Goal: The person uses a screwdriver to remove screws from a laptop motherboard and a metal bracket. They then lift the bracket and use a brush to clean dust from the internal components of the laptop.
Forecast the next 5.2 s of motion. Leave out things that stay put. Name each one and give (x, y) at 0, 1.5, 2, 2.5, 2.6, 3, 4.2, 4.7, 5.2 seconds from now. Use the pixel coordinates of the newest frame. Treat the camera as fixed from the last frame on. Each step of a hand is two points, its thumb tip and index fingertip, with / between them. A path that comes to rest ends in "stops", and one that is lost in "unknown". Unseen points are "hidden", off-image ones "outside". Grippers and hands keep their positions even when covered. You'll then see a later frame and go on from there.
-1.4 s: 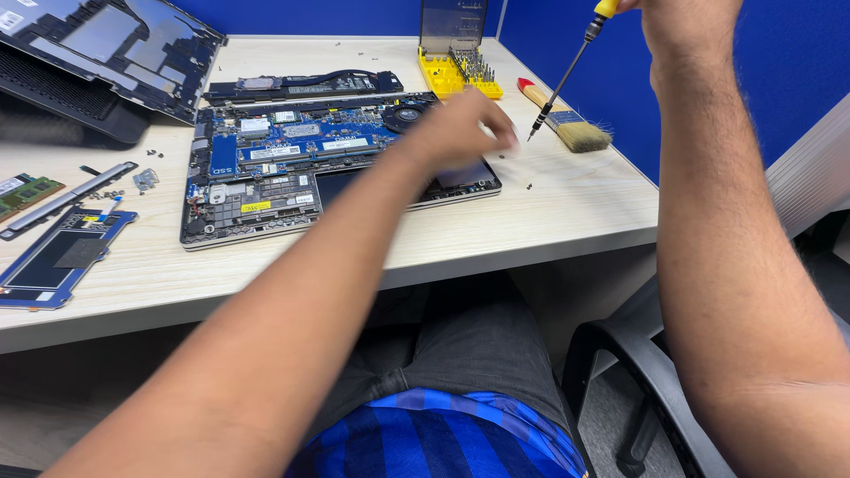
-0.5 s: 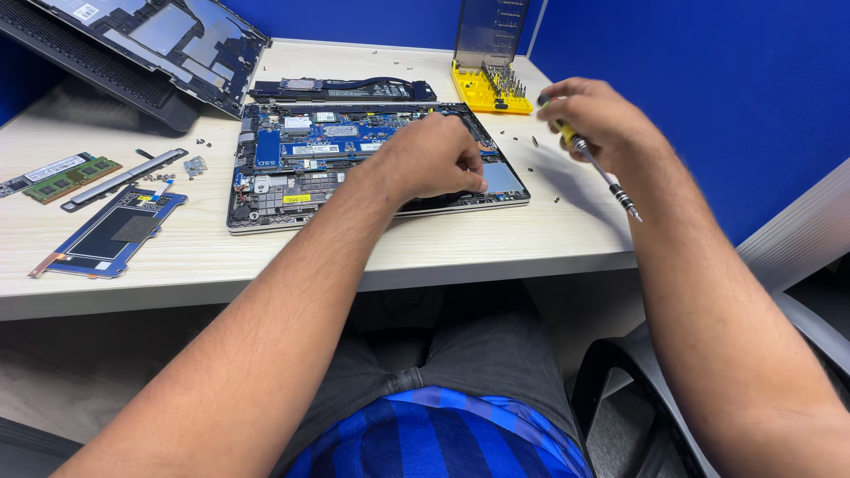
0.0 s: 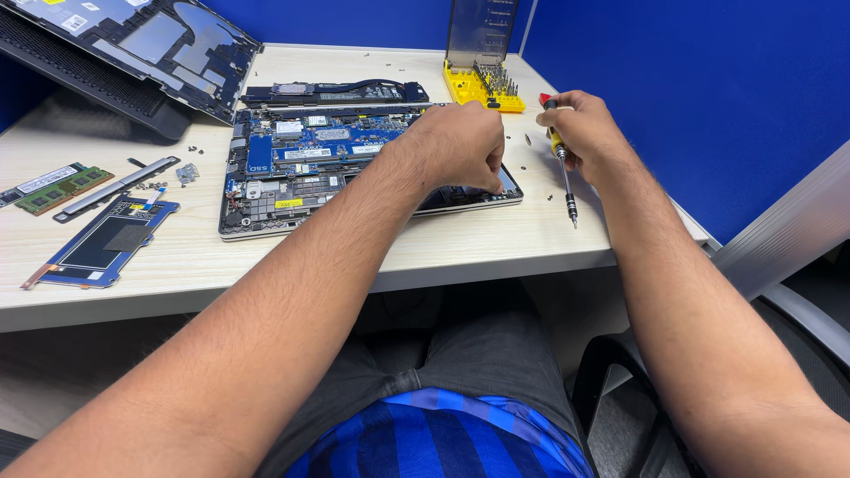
yellow and black screwdriver: (563, 166) (568, 159) (563, 160) (563, 156) (565, 155) (566, 143) (542, 153) (536, 163) (536, 163)
flat silver metal bracket with small circuit board: (502, 181) (502, 181) (502, 181) (502, 181) (502, 181) (502, 181) (502, 181) (502, 181) (482, 170)
left hand: (489, 195)/(480, 178) (481, 157)/(486, 159) (480, 143)/(481, 146) (484, 129)/(491, 137) (465, 135)/(467, 137) (439, 176)/(441, 158) (438, 167)/(438, 153) (470, 181)/(453, 163) (477, 200)/(454, 163)
right hand: (541, 120)/(548, 108) (554, 113)/(561, 105) (551, 114)/(559, 105) (550, 108)/(556, 104) (554, 107)/(560, 102) (565, 94)/(571, 91) (514, 125)/(529, 95) (500, 153)/(489, 147) (503, 153)/(494, 152)

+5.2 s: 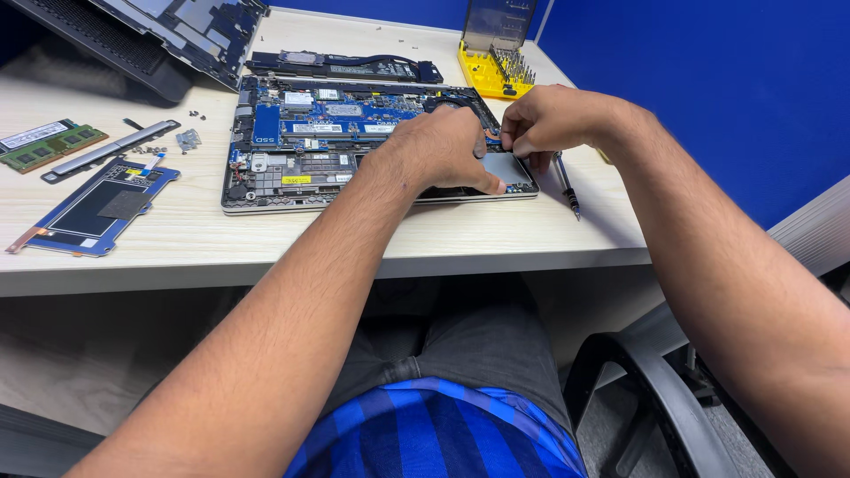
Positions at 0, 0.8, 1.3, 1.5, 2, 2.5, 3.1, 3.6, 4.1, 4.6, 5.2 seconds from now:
left hand: (495, 200)/(472, 159) (496, 207)/(459, 163) (497, 210)/(463, 168) (497, 210)/(465, 173) (496, 205)/(465, 170) (490, 156)/(486, 147) (483, 145)/(482, 142) (494, 146)/(482, 141) (465, 142)/(468, 137) (446, 154)/(443, 139) (452, 157)/(447, 142)
right hand: (523, 152)/(513, 150) (520, 157)/(515, 154) (519, 157)/(515, 155) (520, 161)/(515, 156) (516, 157)/(515, 155) (513, 153)/(513, 153) (510, 142)/(513, 148) (521, 153)/(534, 165) (532, 158)/(539, 165) (530, 158)/(540, 166) (528, 153)/(538, 158)

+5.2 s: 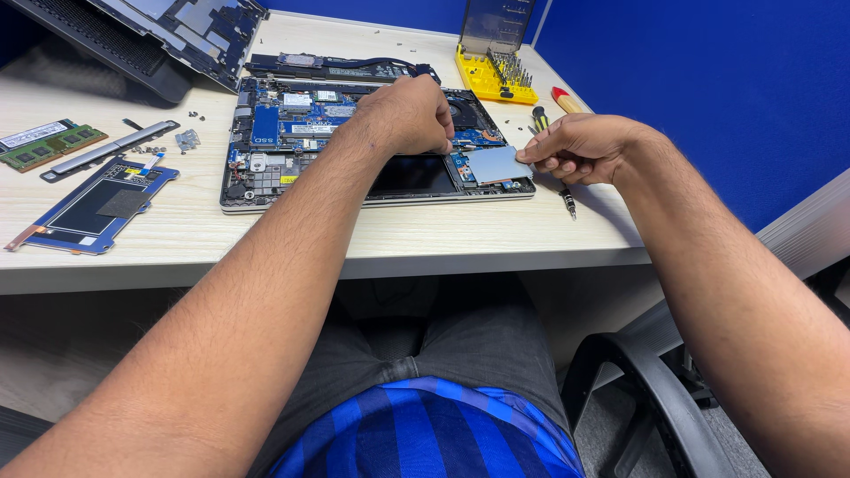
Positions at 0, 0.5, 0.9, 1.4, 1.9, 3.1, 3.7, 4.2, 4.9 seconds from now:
flat silver metal bracket with small circuit board: (498, 165) (501, 162) (501, 162) (500, 155) (499, 150) (499, 139) stops
wooden paintbrush with red tip: (582, 121) (582, 121) (582, 121) (582, 121) (582, 121) (586, 125) (664, 68) (728, 148) (617, 136)
left hand: (449, 156)/(443, 141) (448, 155)/(442, 141) (446, 153)/(441, 141) (445, 154)/(440, 142) (448, 144)/(437, 140) (479, 133)/(468, 133) stops
right hand: (523, 152)/(533, 157) (527, 151)/(534, 156) (529, 148)/(535, 155) (533, 144)/(534, 151) (529, 141)/(541, 147) (569, 133)/(593, 122) (646, 64)/(647, 57) (609, 135)/(667, 122) (520, 141)/(563, 112)

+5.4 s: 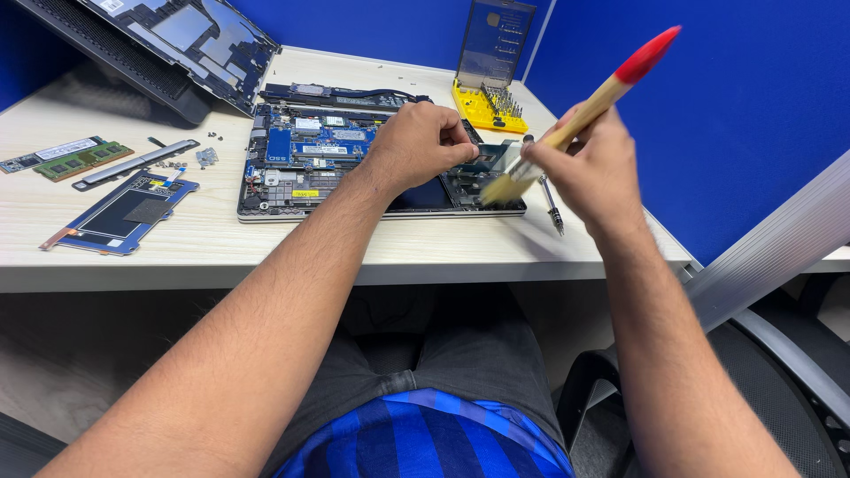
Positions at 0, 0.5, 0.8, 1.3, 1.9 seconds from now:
right hand: (526, 149)/(561, 126) (543, 152)/(574, 114) (530, 153)/(560, 124) (508, 158)/(556, 131) (517, 141)/(561, 122)

